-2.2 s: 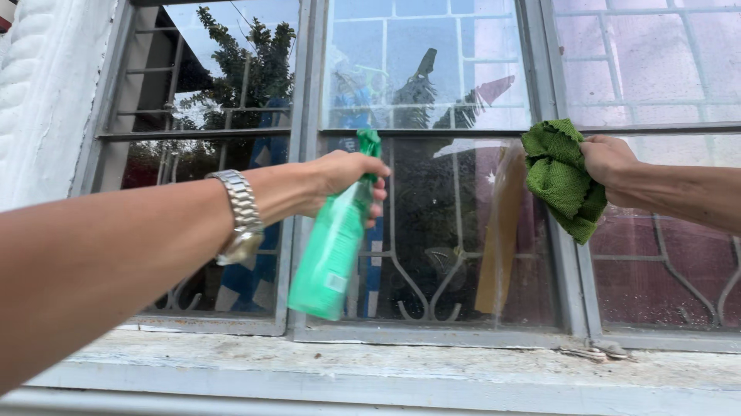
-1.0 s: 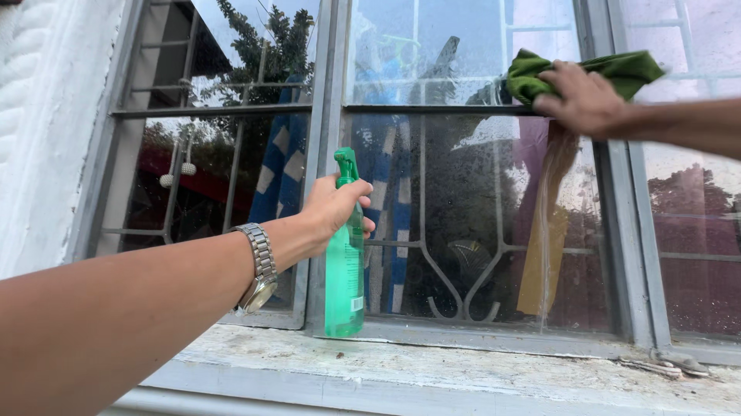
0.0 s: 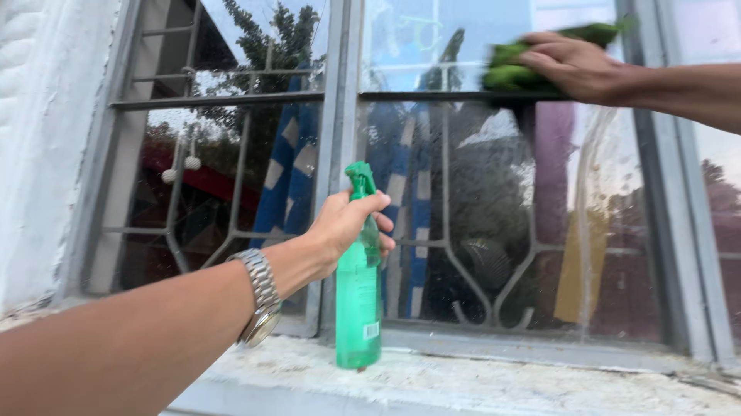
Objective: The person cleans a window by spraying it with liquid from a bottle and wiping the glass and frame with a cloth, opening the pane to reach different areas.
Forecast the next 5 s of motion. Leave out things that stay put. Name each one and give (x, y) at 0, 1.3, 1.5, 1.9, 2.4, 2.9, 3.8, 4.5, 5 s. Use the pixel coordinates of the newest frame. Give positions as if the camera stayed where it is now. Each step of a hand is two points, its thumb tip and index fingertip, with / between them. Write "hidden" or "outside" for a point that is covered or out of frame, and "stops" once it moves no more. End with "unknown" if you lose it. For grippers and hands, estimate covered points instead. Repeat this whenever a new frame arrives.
green cloth: (544, 60) (495, 30) (499, 30) (506, 29) (437, 63) (571, 58) (535, 134) (428, 115) (552, 213)
right hand: (531, 71)/(524, 65) (517, 38)/(519, 11) unknown

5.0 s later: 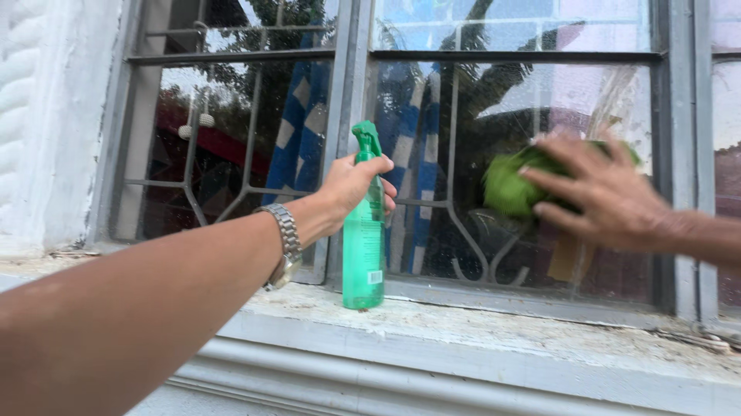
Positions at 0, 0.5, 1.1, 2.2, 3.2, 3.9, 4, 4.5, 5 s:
green spray bottle: (364, 224) (363, 225) (363, 225) (336, 218) stops
green cloth: (550, 179) (443, 107) (514, 105) (468, 240) (542, 152) (529, 205) (525, 147) (422, 243) (459, 113)
left hand: (390, 164)/(386, 168) (387, 164)/(384, 168) (390, 159)/(386, 166) (370, 139)/(366, 147) (364, 133)/(362, 144) stops
right hand: (540, 214)/(519, 171) (415, 133)/(393, 106) (483, 139)/(466, 97) (469, 273)/(439, 233) (524, 171)/(506, 130) (520, 219)/(494, 180) (508, 163)/(493, 123) (424, 266)/(395, 230) (441, 116)/(432, 79)

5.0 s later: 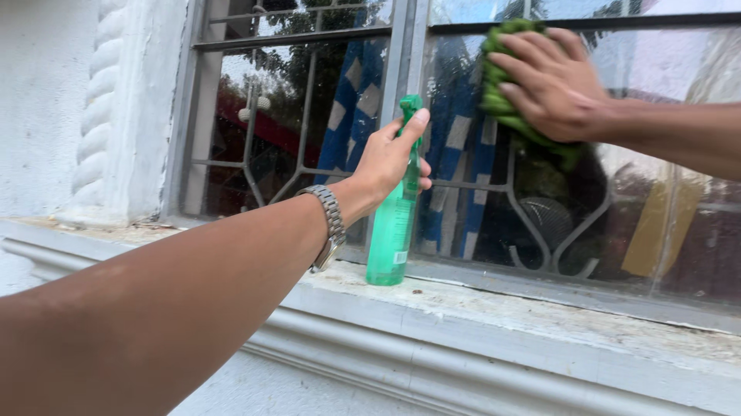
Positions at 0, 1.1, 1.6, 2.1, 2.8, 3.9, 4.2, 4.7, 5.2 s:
green cloth: (527, 90) (472, 194) (599, 98) (544, 237) (475, 159) (498, 83) (658, 92) (723, 193) (707, 265)
right hand: (507, 94)/(498, 54) (465, 211)/(438, 173) (578, 110)/(564, 64) (537, 251)/(498, 213) (461, 179)/(440, 138) (482, 89)/(464, 47) (640, 96)/(628, 46) (719, 198)/(706, 141) (693, 297)/(641, 249)

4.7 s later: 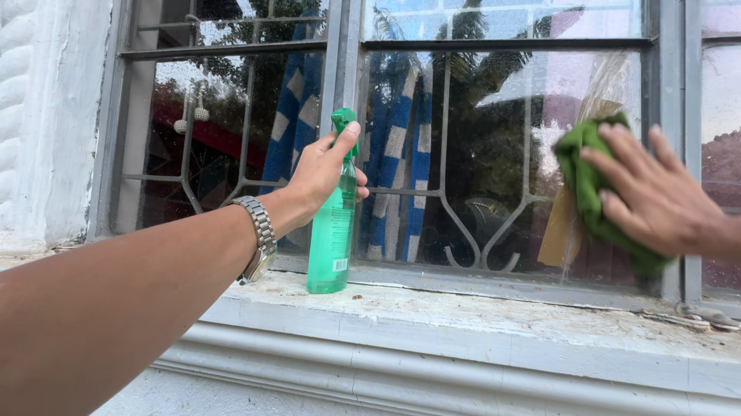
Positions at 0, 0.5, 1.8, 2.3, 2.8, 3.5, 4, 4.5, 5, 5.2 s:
green spray bottle: (333, 210) (333, 208) (334, 210) (336, 211) (437, 200) (570, 218) (738, 198) outside outside outside
green cloth: (608, 191) (596, 253) (531, 216) (659, 214) outside outside outside outside outside outside
left hand: (355, 126)/(358, 139) (356, 123)/(357, 136) (360, 127)/(358, 141) (379, 145)/(369, 158) (477, 123)/(465, 142) (633, 126)/(603, 159) outside outside outside outside
right hand: (605, 196)/(594, 147) (588, 282)/(547, 243) (530, 231)/(491, 206) (651, 199)/(605, 186) outside/(705, 154) outside outside outside outside outside

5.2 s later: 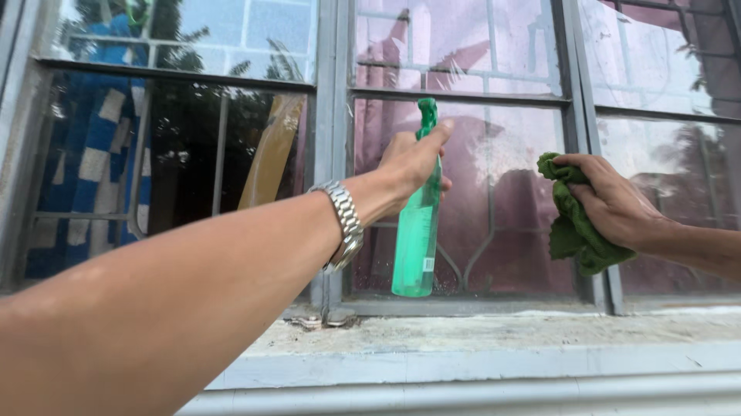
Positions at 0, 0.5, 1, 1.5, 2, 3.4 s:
green spray bottle: (418, 208) (363, 230) (342, 242) (350, 242) stops
green cloth: (579, 217) (539, 162) (393, 133) (471, 193) (416, 126) (488, 144)
left hand: (448, 118)/(438, 155) (383, 151)/(376, 177) (351, 156)/(350, 177) (370, 163)/(364, 185) (374, 168)/(367, 184) (371, 163)/(364, 183)
right hand: (575, 183)/(560, 159) (526, 150)/(543, 116) (379, 136)/(373, 95) (466, 208)/(448, 167) (394, 127)/(386, 88) (469, 149)/(464, 111)

